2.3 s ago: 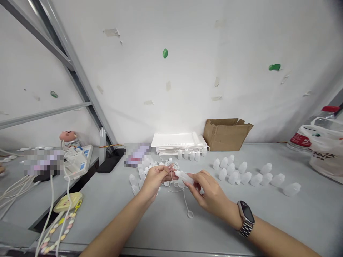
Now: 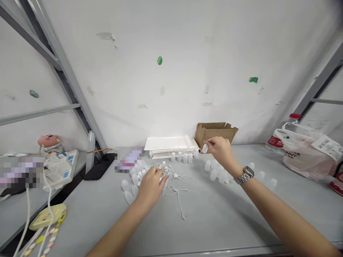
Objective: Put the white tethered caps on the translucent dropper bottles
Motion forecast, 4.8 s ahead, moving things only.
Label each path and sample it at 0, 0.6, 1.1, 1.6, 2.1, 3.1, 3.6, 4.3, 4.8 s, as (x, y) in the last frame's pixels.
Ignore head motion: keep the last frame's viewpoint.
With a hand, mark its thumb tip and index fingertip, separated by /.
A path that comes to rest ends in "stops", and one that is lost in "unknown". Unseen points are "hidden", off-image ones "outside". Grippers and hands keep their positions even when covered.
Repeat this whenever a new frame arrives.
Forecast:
white tethered cap: (206, 143) (206, 151) stops
translucent dropper bottle: (207, 166) (207, 166) (201, 165) (182, 178) (179, 178) (178, 177) (180, 177) (180, 176) (178, 174)
left hand: (166, 175)/(167, 170) (163, 172)/(164, 172) (164, 174)/(162, 180) (169, 175)/(172, 176) (173, 171)/(173, 172) (170, 169)/(168, 170) (175, 173)/(174, 168) (175, 169)/(178, 169) (171, 167)/(177, 167)
right hand: (207, 142)/(206, 146) (210, 144)/(211, 148) (198, 163)/(202, 166) (184, 180)/(183, 177) (177, 183)/(176, 183) (178, 181)/(177, 180) (179, 181)/(178, 180) (181, 181)/(177, 176) (182, 180)/(176, 174)

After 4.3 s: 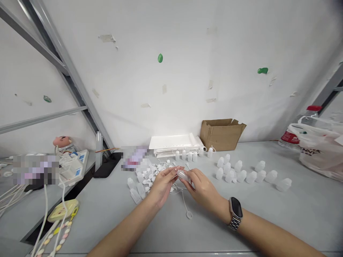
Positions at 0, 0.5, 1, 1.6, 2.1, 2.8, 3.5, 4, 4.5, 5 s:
right hand: (184, 180)/(181, 175) (185, 178)/(179, 173) (185, 180)/(181, 178) (182, 174)/(182, 183) (184, 179)/(184, 181) (180, 176)/(182, 181) (181, 177)/(185, 185) (182, 173)/(183, 180) (186, 175)/(187, 186) (185, 174)/(181, 182)

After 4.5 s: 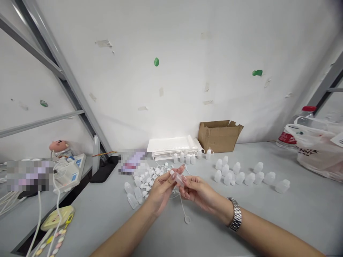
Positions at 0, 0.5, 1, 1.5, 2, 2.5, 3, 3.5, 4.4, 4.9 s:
translucent dropper bottle: (178, 178) (178, 178) (184, 166) (184, 167) (184, 169) (178, 180) (179, 181) (178, 179) stops
white tethered cap: hidden hidden hidden hidden (162, 175) (168, 171) (172, 175) (172, 174) stops
left hand: (176, 173)/(181, 172) (172, 170)/(178, 170) (168, 178)/(165, 177) (165, 180)/(166, 178) (164, 178)/(166, 176) (167, 168)/(170, 164) (172, 173)/(171, 172) stops
right hand: (183, 178)/(184, 190) (182, 177)/(178, 186) (187, 168)/(183, 173) (186, 171)/(183, 175) (186, 171)/(183, 176) (178, 184)/(176, 187) (179, 186)/(178, 185) (182, 176)/(178, 193) (179, 179)/(179, 184) (180, 178)/(180, 177)

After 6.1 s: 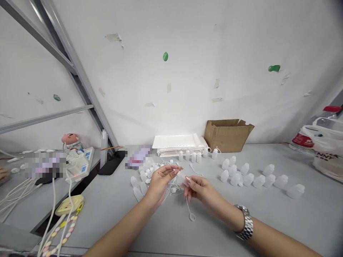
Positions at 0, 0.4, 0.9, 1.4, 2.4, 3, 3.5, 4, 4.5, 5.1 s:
translucent dropper bottle: (183, 178) (185, 174) (193, 163) (189, 169) (190, 177) (189, 177) (214, 153) (228, 152) (225, 155) (225, 153)
white tethered cap: (178, 171) (180, 169) (190, 158) (182, 168) (182, 176) (181, 176) (209, 150) (230, 146) (226, 150) (226, 149)
left hand: (178, 170)/(177, 168) (178, 168)/(181, 167) (179, 170)/(182, 169) (179, 172)/(178, 169) (175, 176)/(180, 173) (174, 176)/(181, 173) (169, 173)/(170, 169) (168, 171)/(165, 171) (163, 167)/(165, 167) (164, 173)/(164, 172)
right hand: (185, 178)/(186, 189) (188, 175)/(185, 182) (197, 164)/(193, 168) (193, 172)/(190, 167) (192, 179)/(188, 176) (190, 180)/(186, 176) (210, 154)/(212, 154) (228, 149)/(229, 152) (226, 150)/(229, 156) (232, 150)/(233, 155)

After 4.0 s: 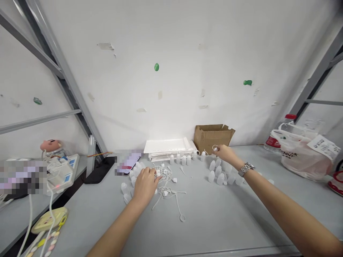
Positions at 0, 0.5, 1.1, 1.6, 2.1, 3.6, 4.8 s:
translucent dropper bottle: (213, 165) (213, 165) (213, 165) (183, 180) (180, 180) (177, 181) (173, 178)
left hand: (159, 175)/(157, 176) (155, 171)/(157, 171) (156, 178)/(156, 176) (155, 176)/(156, 178) (160, 171)/(160, 175) (172, 175)/(168, 170) (169, 172)/(172, 172)
right hand: (214, 152)/(215, 154) (212, 152)/(216, 158) (218, 152)/(219, 156) (181, 184)/(180, 181) (177, 185)/(182, 189) (174, 184)/(182, 192) (177, 184)/(173, 179)

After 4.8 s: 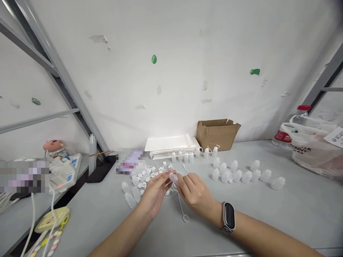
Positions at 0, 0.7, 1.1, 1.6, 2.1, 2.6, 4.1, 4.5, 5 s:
translucent dropper bottle: (174, 178) (173, 178) (176, 178) (174, 177) (175, 178) (176, 177) (187, 163) (186, 163) (177, 174)
white tethered cap: hidden hidden hidden hidden hidden hidden (169, 191) (166, 190) (166, 168)
left hand: (170, 171)/(173, 171) (168, 169)/(176, 169) (174, 173)/(178, 169) (170, 171)/(176, 169) (171, 173)/(176, 169) (174, 171)/(179, 174) (172, 195)/(169, 190) (170, 193)/(168, 191) (163, 166)/(166, 165)
right hand: (179, 184)/(174, 178) (174, 180)/(176, 192) (178, 184)/(175, 177) (178, 183)/(175, 174) (177, 184)/(173, 176) (175, 177)/(179, 189) (190, 163)/(186, 171) (190, 164)/(185, 173) (178, 175)/(179, 182)

